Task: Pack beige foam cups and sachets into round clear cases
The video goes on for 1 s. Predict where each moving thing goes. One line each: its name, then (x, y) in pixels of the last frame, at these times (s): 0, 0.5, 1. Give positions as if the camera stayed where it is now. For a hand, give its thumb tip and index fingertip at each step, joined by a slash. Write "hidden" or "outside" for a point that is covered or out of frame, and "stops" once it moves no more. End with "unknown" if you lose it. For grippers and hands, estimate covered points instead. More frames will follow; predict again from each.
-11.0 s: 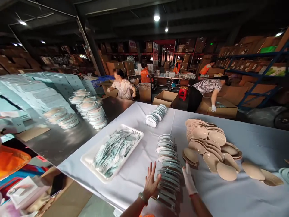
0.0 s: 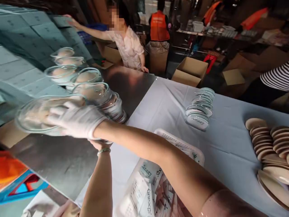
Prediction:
stack of round clear cases: (68, 118) (93, 135) (93, 135)
right hand: (98, 121)/(98, 104) (208, 104)/(214, 103) unknown

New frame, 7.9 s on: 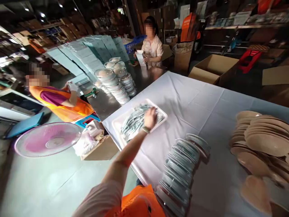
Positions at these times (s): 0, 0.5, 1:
white sachet: hidden (136, 117) (193, 197)
left hand: (159, 115)/(159, 109) (137, 116)/(137, 117) (186, 181)/(179, 178)

